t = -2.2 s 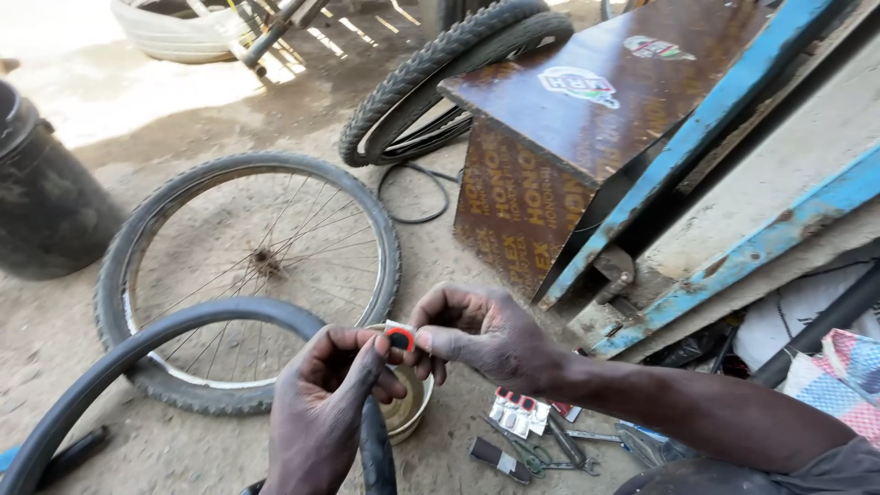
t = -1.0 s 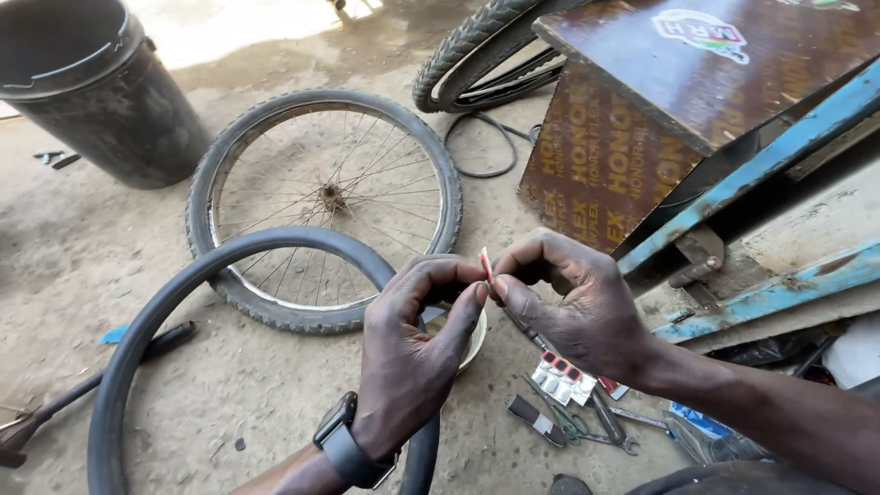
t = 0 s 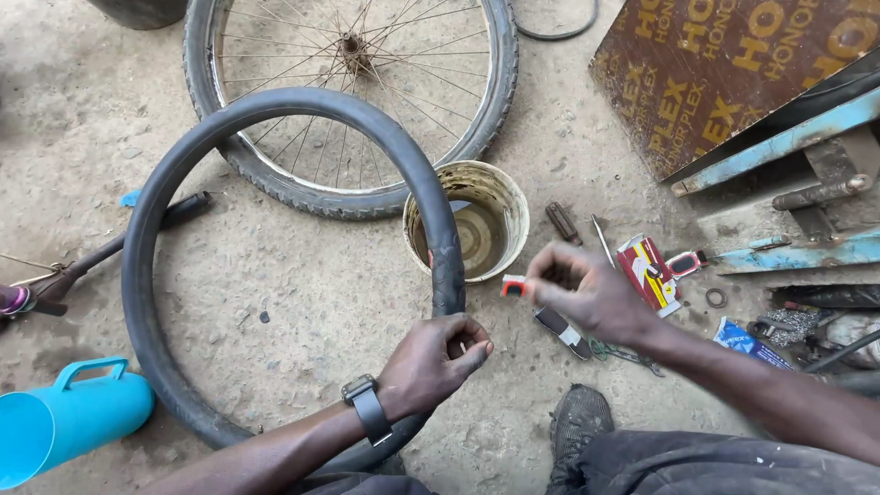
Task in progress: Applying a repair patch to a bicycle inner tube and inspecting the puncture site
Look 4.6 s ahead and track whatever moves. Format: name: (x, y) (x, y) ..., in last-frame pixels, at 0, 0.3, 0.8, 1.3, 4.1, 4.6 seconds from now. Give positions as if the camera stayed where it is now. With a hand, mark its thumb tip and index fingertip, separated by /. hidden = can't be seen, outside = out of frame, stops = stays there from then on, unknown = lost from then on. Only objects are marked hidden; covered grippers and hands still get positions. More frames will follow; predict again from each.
black bicycle inner tube: (303, 100) (303, 100) (303, 100) (303, 100) hidden outside
orange and black repair patch: (513, 287) (491, 289) (487, 287) (486, 279) (590, 278) (606, 235)
left hand: (484, 351)/(483, 356) (488, 316)/(483, 300) (490, 313)/(482, 296) (484, 293)/(480, 284) unknown
right hand: (531, 291)/(534, 290) (502, 296)/(507, 300) (496, 303)/(496, 303) (490, 290)/(490, 290) (631, 279)/(624, 270) unknown

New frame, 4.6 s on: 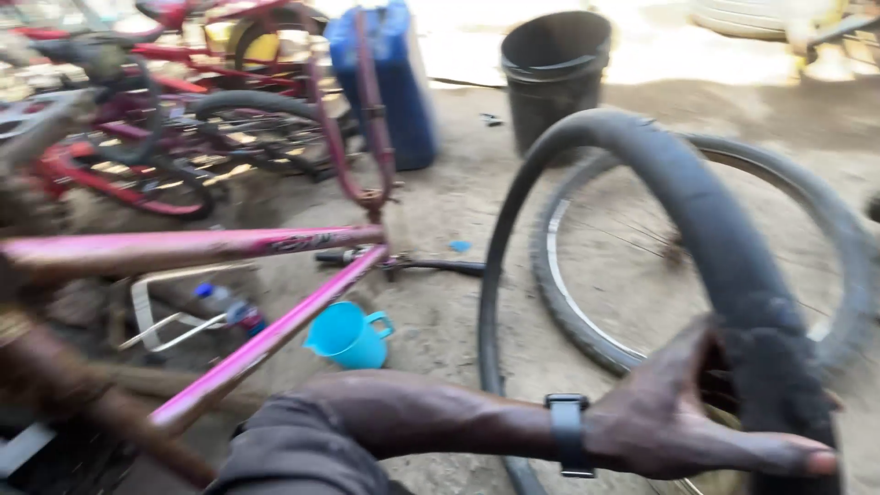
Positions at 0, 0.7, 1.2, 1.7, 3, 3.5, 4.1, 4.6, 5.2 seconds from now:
black bicycle inner tube: (660, 158) (647, 172) (645, 118) (712, 251) (770, 291) stops
orange and black repair patch: outside outside outside outside (795, 488) outside (795, 491) (795, 494) outside
left hand: (780, 461)/(780, 342) outside/(833, 386) (795, 355)/(753, 247) (703, 459)/(718, 390) outside outside (786, 491)/(785, 492) (790, 490)/(788, 494) outside

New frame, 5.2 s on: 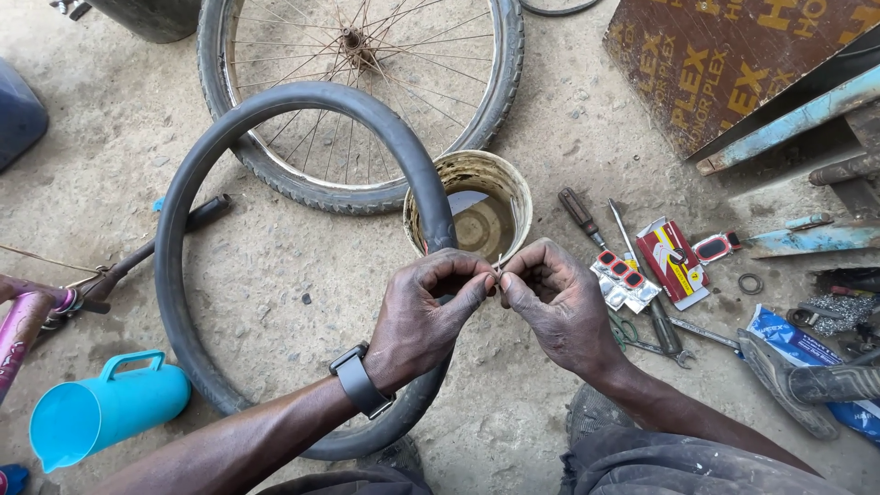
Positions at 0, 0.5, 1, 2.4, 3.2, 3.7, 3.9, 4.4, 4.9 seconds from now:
orange and black repair patch: (496, 272) (502, 279) (504, 278) (507, 264) (507, 271) (515, 279) (514, 279) (513, 280) (506, 275)
left hand: (492, 279)/(494, 281) (495, 283)/(498, 282) (496, 287)/(496, 280) (492, 270)/(495, 270) (501, 278)/(501, 273) (507, 281)/(507, 273) (504, 279)/(505, 271) (504, 278)/(504, 263) (497, 278)/(498, 261)
right hand: (502, 280)/(504, 279) (508, 284)/(510, 284) (509, 283)/(512, 284) (521, 265)/(520, 233) (534, 267)/(519, 257) (534, 272)/(519, 273) (532, 276)/(519, 273) (530, 272)/(516, 272) (525, 280)/(516, 275)

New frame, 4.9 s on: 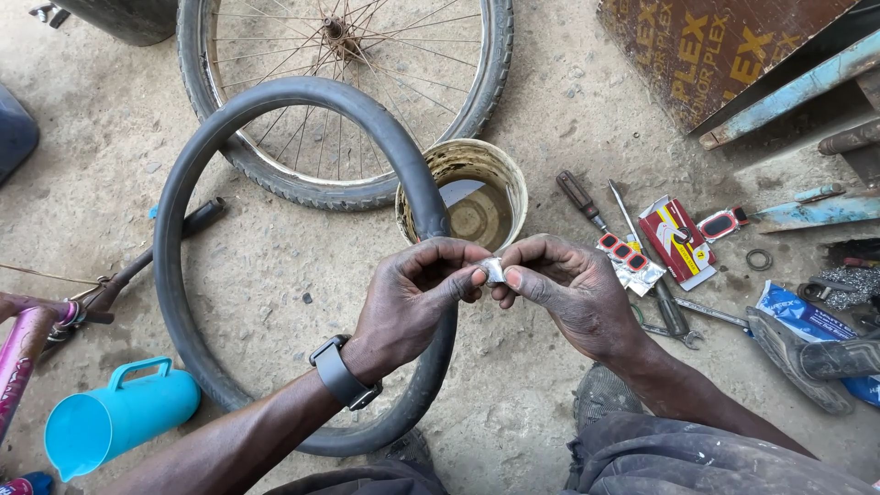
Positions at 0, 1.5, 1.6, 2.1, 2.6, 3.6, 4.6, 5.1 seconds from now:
left hand: (482, 273)/(483, 255) (487, 285)/(494, 285) (487, 284)/(493, 285) (486, 286)/(492, 285) (488, 286)/(491, 284) (484, 278)/(491, 272) stops

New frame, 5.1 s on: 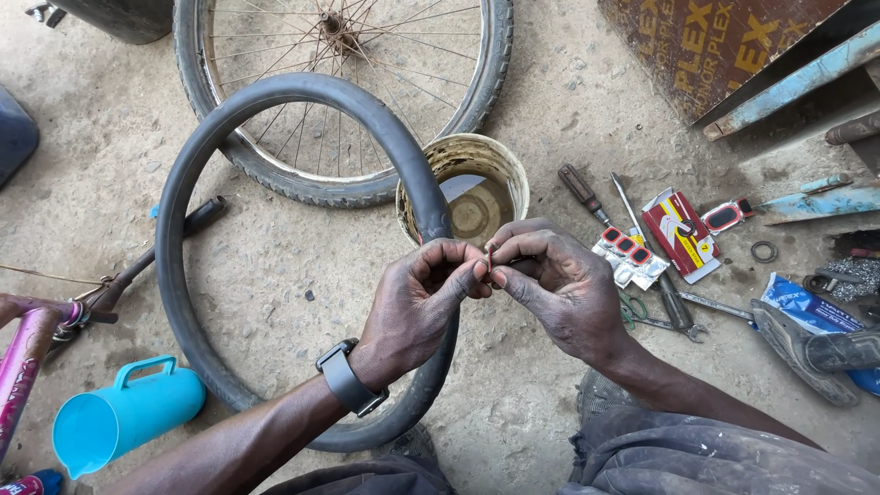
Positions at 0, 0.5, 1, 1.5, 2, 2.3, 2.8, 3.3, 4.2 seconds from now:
left hand: (486, 265)/(491, 264) (496, 270)/(496, 259) (497, 269)/(496, 261) (488, 264)/(495, 268) (490, 263)/(493, 265) (494, 264)/(497, 268) (499, 262)/(501, 263) (499, 262)/(501, 263) (505, 277)/(505, 272)
right hand: (498, 271)/(498, 255) (501, 270)/(503, 254) (499, 270)/(500, 257) (500, 272)/(503, 259) (502, 269)/(497, 259) (503, 267)/(502, 259) (511, 264)/(506, 259) (510, 262)/(505, 257) (514, 271)/(514, 267)

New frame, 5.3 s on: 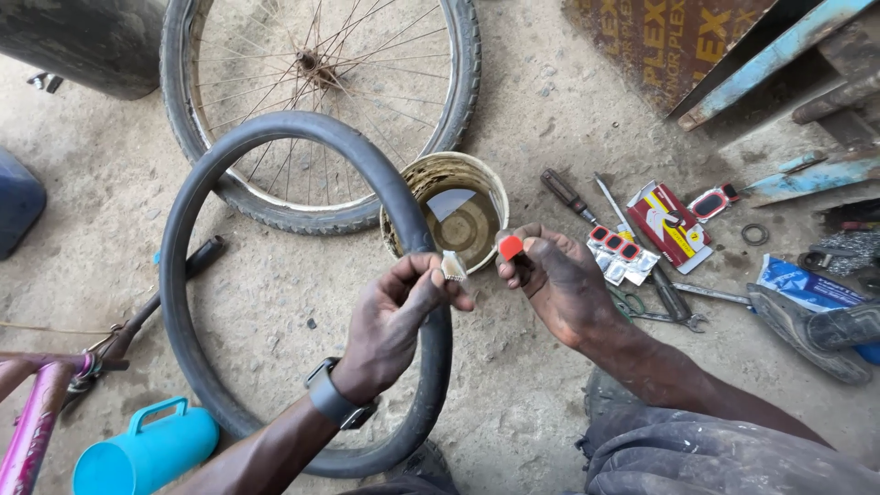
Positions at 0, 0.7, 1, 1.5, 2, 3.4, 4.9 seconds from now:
black bicycle inner tube: (296, 125) (296, 125) (260, 127) (48, 147) outside outside outside
orange and black repair patch: (510, 247) (512, 255) (502, 263) (490, 247) (309, 320) (221, 356) (256, 343)
silver foil patch backing: (452, 267) (450, 320) (450, 339) hidden hidden hidden hidden
left hand: (443, 275)/(452, 279) (439, 306)/(427, 303) (441, 299)/(402, 269) (369, 409)/(382, 342) (293, 435)/(296, 352) (263, 452)/(304, 340) (275, 447)/(297, 330)
right hand: (524, 244)/(517, 247) (526, 251)/(528, 259) (516, 257)/(518, 265) (511, 242)/(503, 242) (334, 316)/(326, 313) (255, 387)/(237, 373) (232, 345)/(205, 330)

